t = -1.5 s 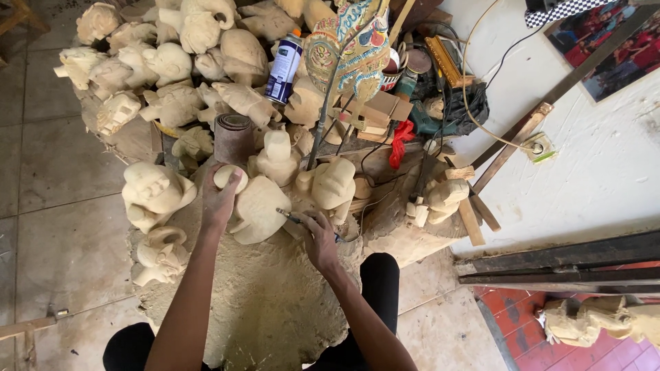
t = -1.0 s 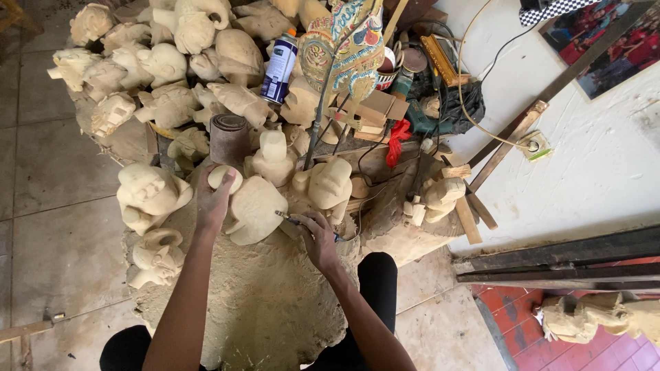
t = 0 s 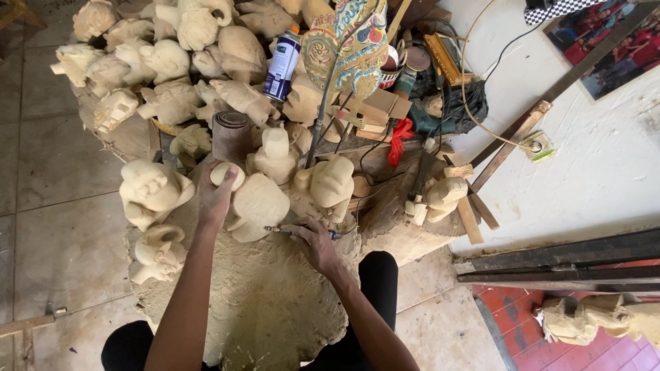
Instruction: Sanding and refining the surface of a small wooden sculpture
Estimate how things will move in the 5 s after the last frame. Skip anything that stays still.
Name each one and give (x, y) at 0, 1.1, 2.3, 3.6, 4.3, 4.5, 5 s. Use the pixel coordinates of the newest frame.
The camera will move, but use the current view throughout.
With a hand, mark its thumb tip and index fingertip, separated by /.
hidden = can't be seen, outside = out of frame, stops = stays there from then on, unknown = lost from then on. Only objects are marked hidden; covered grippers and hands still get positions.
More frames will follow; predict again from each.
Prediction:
pen-shaped rotary sanding tool: (295, 232) (295, 227) (293, 222) (302, 209) (298, 201) (292, 199) (277, 202)
left hand: (236, 165)/(226, 162) (222, 163)/(217, 162) (234, 160)/(227, 159) (230, 163)/(223, 162) stops
right hand: (290, 233)/(286, 225) (294, 226)/(286, 217) (286, 225)/(283, 217) (290, 208)/(287, 196) (286, 196)/(283, 188) (280, 195)/(277, 187) (273, 204)/(271, 195)

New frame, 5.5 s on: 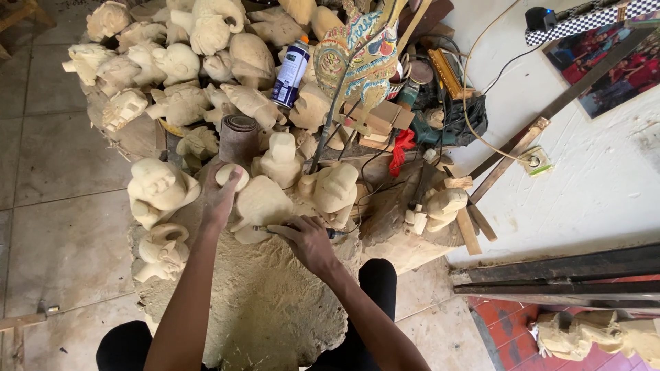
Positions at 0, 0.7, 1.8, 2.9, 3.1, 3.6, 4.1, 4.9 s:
pen-shaped rotary sanding tool: (285, 230) (280, 217) (290, 196) (281, 208) (281, 211) (283, 211) (282, 218) (293, 237)
left hand: (240, 166)/(232, 163) (244, 169)/(236, 166) (243, 168)/(235, 164) (240, 169)/(231, 166) (243, 167)/(234, 164) (244, 167)/(236, 164) (244, 166)/(235, 164) (256, 188)/(237, 167)
right hand: (279, 234)/(271, 229) (277, 222)/(271, 217) (280, 195)/(278, 189) (272, 212)/(271, 207) (273, 215)/(271, 209) (277, 215)/(276, 208) (276, 220)/(274, 210) (290, 237)/(285, 225)

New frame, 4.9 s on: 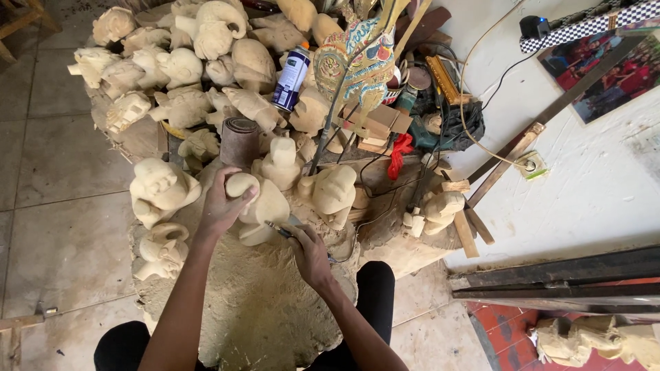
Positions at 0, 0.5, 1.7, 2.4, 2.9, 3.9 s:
pale wooden seated figurine: (259, 206) (258, 198) (260, 195) (258, 193) (255, 191) (253, 188)
pen-shaped rotary sanding tool: (292, 237) (303, 225) (299, 221) (297, 233) (303, 216) (299, 230)
left hand: (256, 188)/(238, 168) (241, 175)/(228, 174) (245, 161)/(232, 165) (244, 156)/(231, 161) (236, 156)/(224, 161) (229, 156)/(225, 162)
right hand: (289, 237)/(284, 225) (299, 224)/(297, 210) (296, 218)/(293, 205) (292, 231)/(287, 220) (300, 216)/(296, 205) (294, 229)/(290, 216)

